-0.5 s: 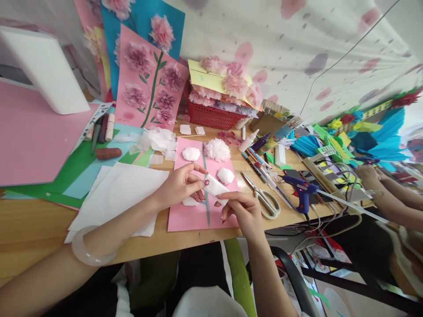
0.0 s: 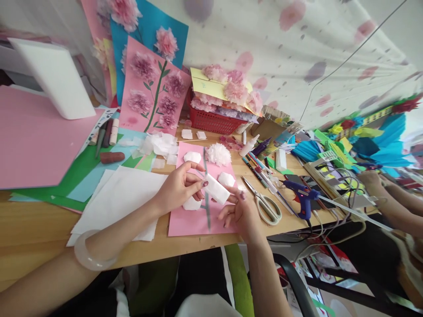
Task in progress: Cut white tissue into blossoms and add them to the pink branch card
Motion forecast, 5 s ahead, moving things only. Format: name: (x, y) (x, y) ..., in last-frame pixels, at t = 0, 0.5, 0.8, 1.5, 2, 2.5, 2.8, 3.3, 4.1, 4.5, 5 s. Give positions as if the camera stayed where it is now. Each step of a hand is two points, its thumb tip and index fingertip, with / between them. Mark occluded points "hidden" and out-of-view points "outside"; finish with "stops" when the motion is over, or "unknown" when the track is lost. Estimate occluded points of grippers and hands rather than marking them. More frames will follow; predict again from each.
small folded white tissue: (217, 189) (220, 181) (217, 178) (198, 164) (195, 160) (193, 161) (195, 161) (207, 170) (206, 169) (205, 170) (212, 177)
scissors with pale handles: (262, 202) (262, 202) (262, 202) (261, 199) (270, 197) (237, 214) (227, 207) (227, 205) (228, 208) (227, 211) (228, 213)
left hand: (211, 183)/(204, 174) (214, 185)/(204, 171) (217, 185)/(215, 187) (195, 168)/(195, 166) (193, 164)/(192, 163) (188, 164)/(190, 164) (191, 163)/(193, 163) (205, 169)/(201, 174) (205, 169)/(199, 175) (203, 169)/(199, 175) (208, 175)/(204, 182)
right hand: (233, 194)/(222, 188) (217, 192)/(211, 196) (213, 189)/(207, 195) (267, 208)/(266, 203) (269, 202)/(263, 201) (264, 205)/(224, 225) (249, 201)/(213, 222) (246, 201)/(215, 213) (237, 200)/(217, 216) (232, 207)/(217, 223) (238, 206)/(215, 224)

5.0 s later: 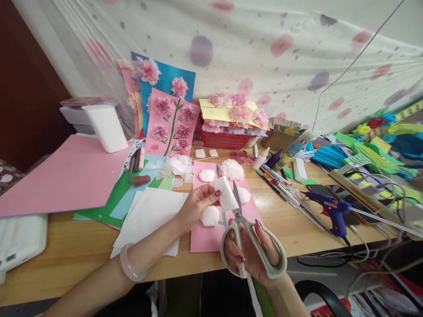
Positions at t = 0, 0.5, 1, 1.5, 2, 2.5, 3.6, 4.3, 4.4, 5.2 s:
small folded white tissue: (225, 194) (228, 197) (224, 192) (237, 208) (233, 207) (229, 210) (221, 201) (224, 209) (224, 209) (213, 214)
scissors with pale handles: (244, 228) (244, 224) (275, 217) (291, 221) stops
left hand: (222, 192)/(219, 198) (225, 196)/(223, 202) (220, 190)/(221, 193) (225, 207)/(230, 209) (227, 208)/(227, 213) (229, 207)/(227, 210) (230, 207)/(219, 189) (229, 204)/(221, 189) (227, 204)/(221, 189) (217, 186)/(221, 188)
right hand: (253, 221)/(233, 239) (254, 215)/(234, 236) (264, 220)/(273, 221) (254, 221)/(262, 205) (234, 213)/(235, 210) (230, 215)/(234, 217) (228, 211)/(230, 220) (227, 211)/(222, 216) (228, 212)/(220, 216) (211, 218)/(206, 227)

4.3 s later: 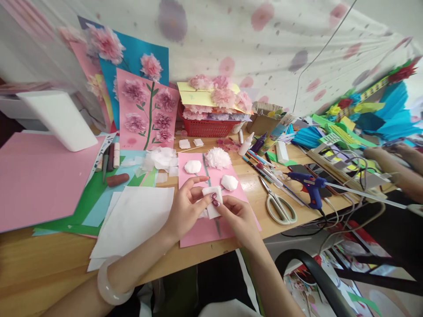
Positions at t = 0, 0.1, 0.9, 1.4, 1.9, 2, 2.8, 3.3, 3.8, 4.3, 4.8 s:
small folded white tissue: (212, 199) (212, 199) (201, 206) (210, 197) (211, 199) (211, 198) (219, 209) (220, 210) (219, 208) (225, 195) (215, 185)
left hand: (216, 194)/(208, 179) (215, 194)/(208, 179) (202, 177)/(208, 178) (216, 192)/(212, 179) (213, 189)/(212, 179) (214, 190)/(212, 179) (210, 207)/(224, 197) (210, 210)/(230, 196) (210, 209)/(228, 189) (220, 205)/(222, 196) (208, 186)/(211, 187)
right hand: (215, 201)/(211, 206) (215, 202)/(208, 207) (198, 211)/(194, 220) (213, 205)/(200, 211) (207, 217)/(202, 214) (210, 215)/(202, 213) (224, 206)/(213, 203) (228, 211)/(220, 204) (223, 209)/(216, 207) (225, 202)/(222, 196) (242, 202)/(240, 195)

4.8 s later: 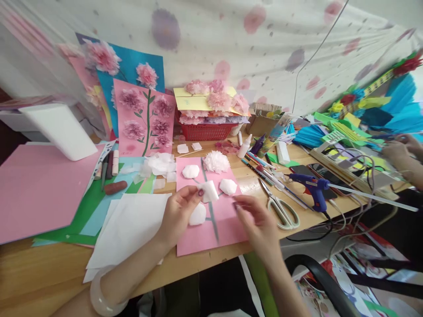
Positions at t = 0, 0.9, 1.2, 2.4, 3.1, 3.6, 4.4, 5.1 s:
small folded white tissue: (209, 191) (189, 178) (189, 175) (190, 176) (206, 188) (209, 194) (203, 177) (239, 176)
scissors with pale handles: (277, 205) (280, 214) (239, 228) (221, 224) (224, 223) (222, 224) (254, 209) (272, 202)
left hand: (202, 192)/(205, 194) (186, 183)/(186, 181) (185, 183)/(186, 182) (185, 185)/(186, 181) (203, 190)/(204, 195) (208, 194)/(204, 200) (201, 179)/(199, 181) (230, 174)/(232, 178)
right hand: (238, 207)/(237, 200) (277, 211)/(284, 221) (268, 225)/(233, 231) (249, 211)/(208, 226) (241, 217)/(212, 224) (230, 213)/(210, 225) unknown

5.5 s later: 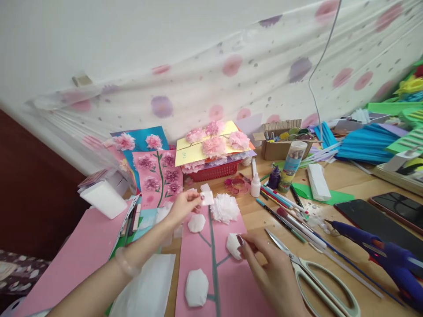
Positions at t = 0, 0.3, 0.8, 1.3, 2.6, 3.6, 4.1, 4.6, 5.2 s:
small folded white tissue: (207, 198) (205, 187) stops
white tissue sheet: (147, 286) (147, 286) (147, 286) (147, 286) (147, 286) (127, 310) (195, 259) (212, 280) (211, 270)
left hand: (206, 199)/(204, 201) (203, 183)/(201, 183) (193, 183)/(192, 188) (137, 265)/(141, 261) (132, 256)/(134, 254) (121, 275)/(122, 251) (161, 254)/(172, 239) (179, 262)/(182, 256) (177, 256)/(177, 250)
right hand: (242, 244)/(236, 240) (243, 252)/(237, 247) (240, 253)/(234, 251) (227, 267)/(237, 285) (184, 311)/outside (184, 313)/(190, 281) (202, 271)/(204, 258) (229, 277)/(223, 273) (230, 282)/(229, 285)

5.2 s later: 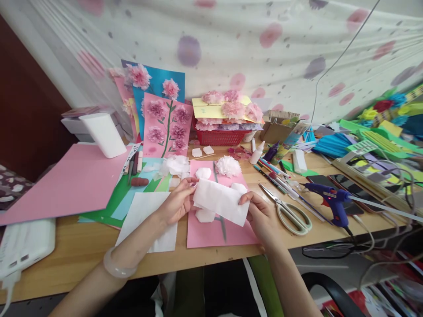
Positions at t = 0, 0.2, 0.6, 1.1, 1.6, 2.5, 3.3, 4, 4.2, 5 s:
white tissue sheet: (221, 202) (222, 203) (221, 206) (218, 207) (219, 209) (216, 210) (215, 214) (213, 205) (213, 207) (216, 213)
left hand: (198, 186)/(197, 183) (200, 186)/(197, 190) (197, 185)/(189, 189) (190, 181)/(187, 187) (197, 185)/(184, 188) (199, 187)/(191, 181) (207, 197)/(193, 195) (201, 191)/(195, 193) (202, 193)/(196, 197) (204, 195)/(202, 189)
right hand: (243, 203)/(242, 206) (243, 204)/(246, 209) (244, 205)/(243, 211) (240, 206)/(240, 211) (240, 206)/(242, 213) (242, 204)/(236, 197) (220, 197)/(221, 201) (218, 197)/(220, 201) (228, 194)/(223, 198) (231, 192)/(227, 204)

